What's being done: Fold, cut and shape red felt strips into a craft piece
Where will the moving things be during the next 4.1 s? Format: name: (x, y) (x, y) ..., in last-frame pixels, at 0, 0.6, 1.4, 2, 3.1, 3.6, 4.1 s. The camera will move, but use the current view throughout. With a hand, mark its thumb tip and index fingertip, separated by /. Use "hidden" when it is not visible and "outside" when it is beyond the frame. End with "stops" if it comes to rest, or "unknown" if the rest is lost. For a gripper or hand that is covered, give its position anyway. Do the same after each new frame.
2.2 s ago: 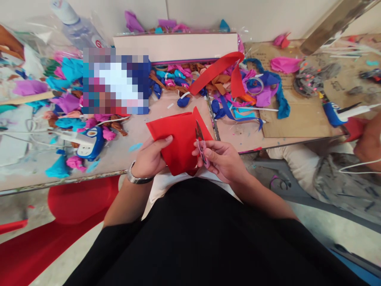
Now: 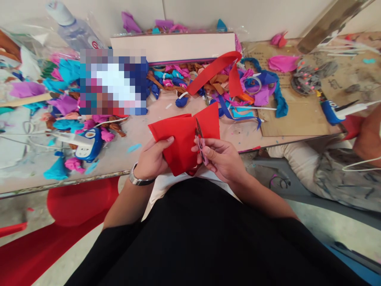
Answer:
small pink-handled scissors: (201, 141) (201, 141) (201, 139) (202, 127) (203, 118) stops
red felt strip: (177, 139) (178, 140) (178, 140) (179, 133) hidden hidden (188, 59)
red felt strip: (210, 126) (214, 130) (215, 130) (211, 120) (204, 144) stops
left hand: (176, 136)/(178, 128) (177, 137)/(177, 128) (180, 138)/(181, 129) (179, 129)/(180, 125) unknown
right hand: (200, 148)/(196, 143) (201, 147)/(195, 143) (202, 146)/(196, 142) (203, 133)/(196, 131) (203, 121)/(199, 122) (203, 121)/(199, 122) (205, 119)/(201, 122)

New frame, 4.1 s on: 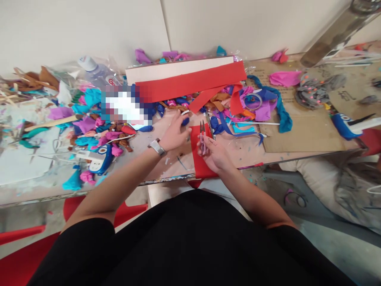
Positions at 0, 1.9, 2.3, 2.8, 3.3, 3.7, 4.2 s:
small pink-handled scissors: (202, 137) (225, 144) stops
red felt strip: (201, 163) (137, 147) (145, 168) (143, 175) (142, 188) (130, 179) (138, 162)
right hand: (203, 137)/(200, 140) (168, 189)/(166, 183) (143, 219)/(133, 202) (187, 197)/(175, 190) (184, 200)/(173, 188) (191, 217)/(177, 200) (201, 171)/(199, 165)

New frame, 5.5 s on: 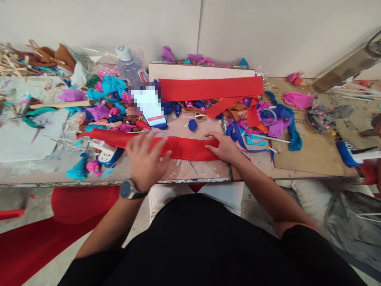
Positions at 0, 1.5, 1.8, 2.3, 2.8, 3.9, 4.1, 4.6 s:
red felt strip: (152, 144) (144, 142) (148, 143) (145, 143) (145, 142) (144, 143) (144, 143) (140, 143)
left hand: (168, 151)/(165, 139) (208, 161)/(207, 145) (207, 161)/(206, 145) (208, 161)/(209, 146) (207, 164)/(208, 148) stops
right hand: (206, 146)/(204, 137) (207, 139)/(205, 135) (212, 135)/(206, 134) (208, 141)/(205, 137) stops

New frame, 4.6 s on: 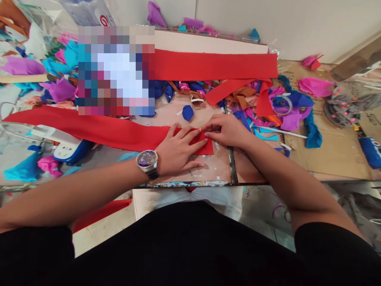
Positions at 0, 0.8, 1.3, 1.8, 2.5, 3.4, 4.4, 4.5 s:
red felt strip: (113, 132) (118, 132) (118, 132) (118, 132) (108, 130) (116, 132) (121, 134) (121, 134)

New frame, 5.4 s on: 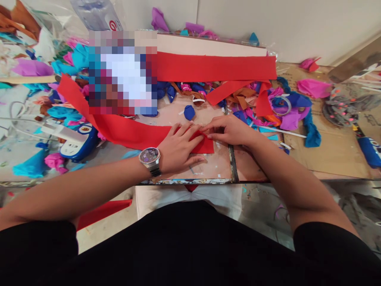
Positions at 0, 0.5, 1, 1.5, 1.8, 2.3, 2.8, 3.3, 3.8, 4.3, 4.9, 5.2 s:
left hand: (206, 160)/(205, 138) (206, 159)/(205, 137) (205, 158)/(207, 137) (206, 159)/(204, 137) (205, 155)/(202, 138) (204, 156)/(202, 138) (204, 156)/(203, 138) (205, 155)/(202, 137) (204, 156)/(204, 140) (204, 156)/(200, 133) (204, 156)/(205, 130) (203, 155)/(204, 131)

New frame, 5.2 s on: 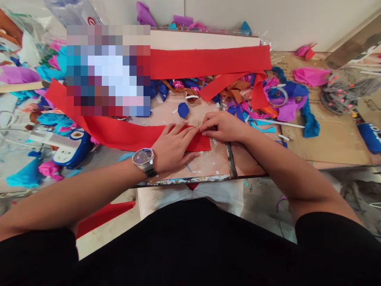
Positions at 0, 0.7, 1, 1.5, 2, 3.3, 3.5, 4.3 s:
left hand: (200, 153)/(200, 129) (199, 153)/(203, 136) (199, 153)/(203, 134) (199, 153)/(197, 125) (199, 153)/(196, 125) (195, 143)/(197, 131) (195, 142)/(197, 131) (191, 130)/(192, 130)
right hand: (204, 134)/(199, 134) (208, 137)/(204, 139) (207, 139)/(203, 139) (210, 139)/(211, 142) (205, 135)/(200, 136) (205, 136)/(198, 137) stops

